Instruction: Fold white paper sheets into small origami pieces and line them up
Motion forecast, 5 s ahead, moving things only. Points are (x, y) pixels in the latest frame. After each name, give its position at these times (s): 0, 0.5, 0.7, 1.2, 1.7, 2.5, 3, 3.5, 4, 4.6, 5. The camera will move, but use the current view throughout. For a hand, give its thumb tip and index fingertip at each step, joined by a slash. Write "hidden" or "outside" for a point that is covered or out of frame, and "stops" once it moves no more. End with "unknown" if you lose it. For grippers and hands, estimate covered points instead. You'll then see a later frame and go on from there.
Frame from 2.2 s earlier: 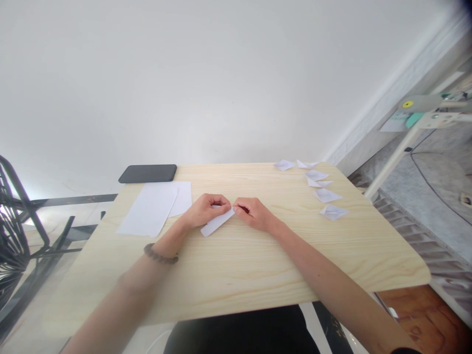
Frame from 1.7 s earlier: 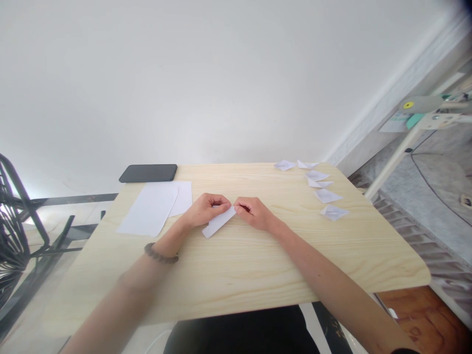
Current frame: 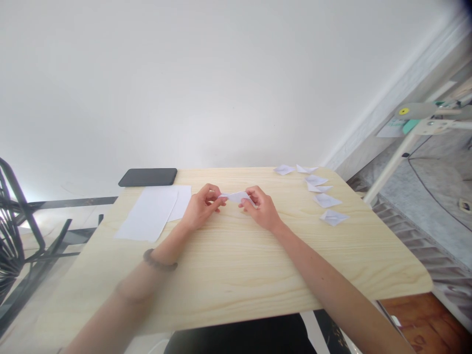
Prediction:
white folded origami paper: (236, 198) (239, 202) stops
left hand: (227, 200)/(222, 196) (227, 200)/(230, 201) (228, 201)/(230, 203) (230, 205)/(229, 208) (226, 203)/(230, 207) (230, 206)/(231, 205) stops
right hand: (244, 202)/(244, 197) (242, 206)/(238, 200) (240, 206)/(235, 203) (238, 209)/(236, 207) (238, 209)/(237, 207) (240, 206)/(236, 203) (238, 209)/(233, 207) (237, 209)/(233, 208) (236, 208)/(232, 207) (237, 207)/(234, 205) (238, 208)/(233, 202)

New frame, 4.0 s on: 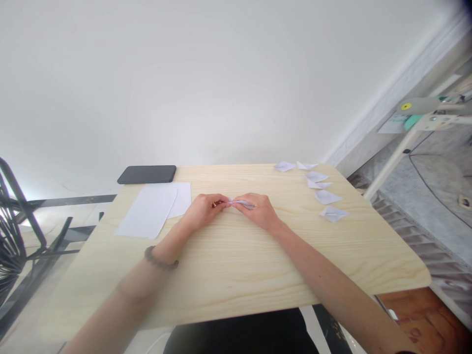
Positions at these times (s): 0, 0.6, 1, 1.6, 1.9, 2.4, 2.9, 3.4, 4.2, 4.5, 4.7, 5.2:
white folded origami paper: (239, 203) (238, 201) (240, 202) (238, 203) (238, 202) (241, 200) (241, 200) (239, 204) (239, 204) (239, 203) (233, 194) (233, 194)
left hand: (229, 204)/(231, 205) (229, 204)/(227, 202) (229, 203)/(229, 204) (228, 205)/(228, 205) (228, 204)/(227, 205) (229, 202)/(229, 197) (228, 202)/(229, 203) (228, 203)/(230, 208) (230, 207)/(230, 209) (230, 202)/(229, 206) (223, 194)/(223, 198) (225, 197)/(226, 202)
right hand: (236, 205)/(232, 204) (237, 204)/(233, 202) (237, 205)/(233, 199) (237, 206)/(232, 204) (237, 205)/(233, 203) (237, 204)/(236, 198) (237, 203)/(236, 201) (236, 206)/(234, 205) (236, 206)/(234, 205) (236, 204)/(234, 200) (239, 199)/(237, 194) (245, 192)/(239, 200)

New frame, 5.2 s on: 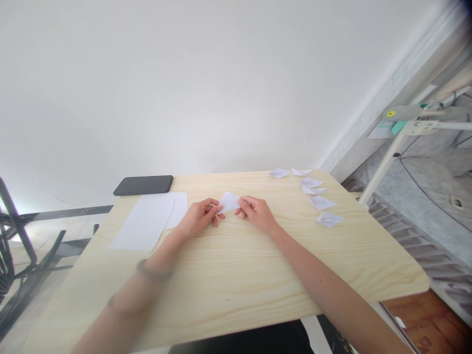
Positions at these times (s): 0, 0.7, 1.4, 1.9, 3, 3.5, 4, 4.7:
left hand: (221, 206)/(223, 211) (223, 210)/(225, 216) (224, 213)/(219, 226) (219, 202)/(220, 212) (222, 208)/(228, 222) (221, 203)/(227, 211) (224, 209)/(223, 191) (228, 215)/(224, 195)
right hand: (241, 201)/(236, 209) (241, 200)/(237, 205) (235, 210)/(235, 221) (240, 202)/(237, 212) (242, 200)/(238, 201) (244, 197)/(239, 205) (244, 198)/(242, 206) (236, 210)/(237, 209)

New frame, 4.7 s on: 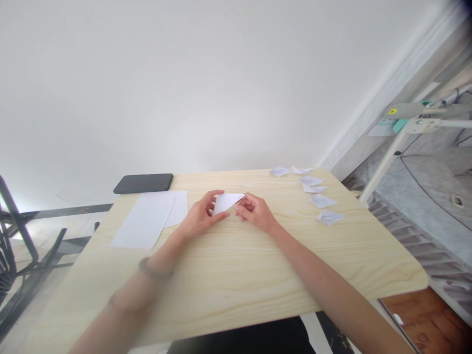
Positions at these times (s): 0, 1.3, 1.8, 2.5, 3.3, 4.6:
white folded origami paper: (226, 202) (236, 209) (233, 214) (228, 220) (228, 217) (229, 214)
left hand: (227, 213)/(224, 193) (229, 216)/(230, 202) (225, 207)/(232, 217) (226, 209)/(233, 216) (225, 208)/(231, 209) (225, 205)/(228, 214)

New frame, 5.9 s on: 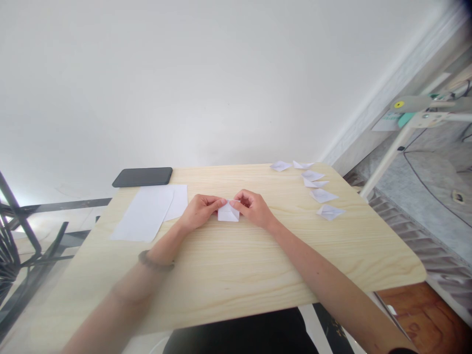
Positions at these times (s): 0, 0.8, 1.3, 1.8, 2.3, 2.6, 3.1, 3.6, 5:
white folded origami paper: (229, 211) (230, 206) (231, 203) (233, 199) (227, 210) (226, 215) (225, 213) (225, 211) (225, 198)
right hand: (232, 204)/(236, 206) (237, 199)/(240, 202) (239, 196)/(243, 200) (242, 192)/(246, 197) (233, 205)/(237, 208) (232, 207)/(232, 209) (234, 206)/(234, 212) (234, 203)/(234, 210) (237, 197)/(235, 202)

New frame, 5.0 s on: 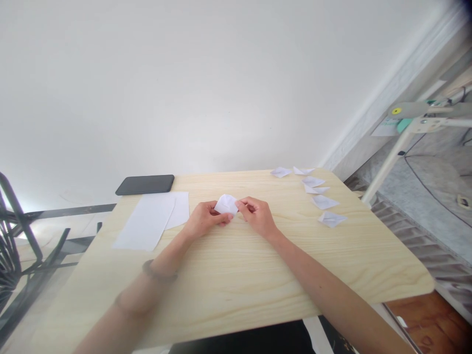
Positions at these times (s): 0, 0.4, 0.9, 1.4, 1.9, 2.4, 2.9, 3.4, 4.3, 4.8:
white folded origami paper: (226, 206) (227, 208) (228, 207) (229, 212) (230, 212) (227, 209) (230, 207) (231, 209) (231, 215) (228, 214)
left hand: (231, 217)/(229, 214) (229, 218)/(228, 218) (227, 219)/(226, 200) (225, 222)/(229, 212) (226, 221)/(230, 214) (222, 210)/(224, 207) (223, 207)/(223, 203) (228, 212)/(224, 213) (231, 213)/(234, 209) (229, 210)/(232, 209)
right hand: (238, 205)/(236, 209) (238, 209)/(242, 216) (238, 208)/(242, 217) (236, 215)/(237, 206) (237, 214)/(233, 214) (241, 208)/(235, 210) (240, 207)/(238, 204) (240, 212)/(241, 210) (237, 213)/(242, 211) (235, 211)/(236, 213)

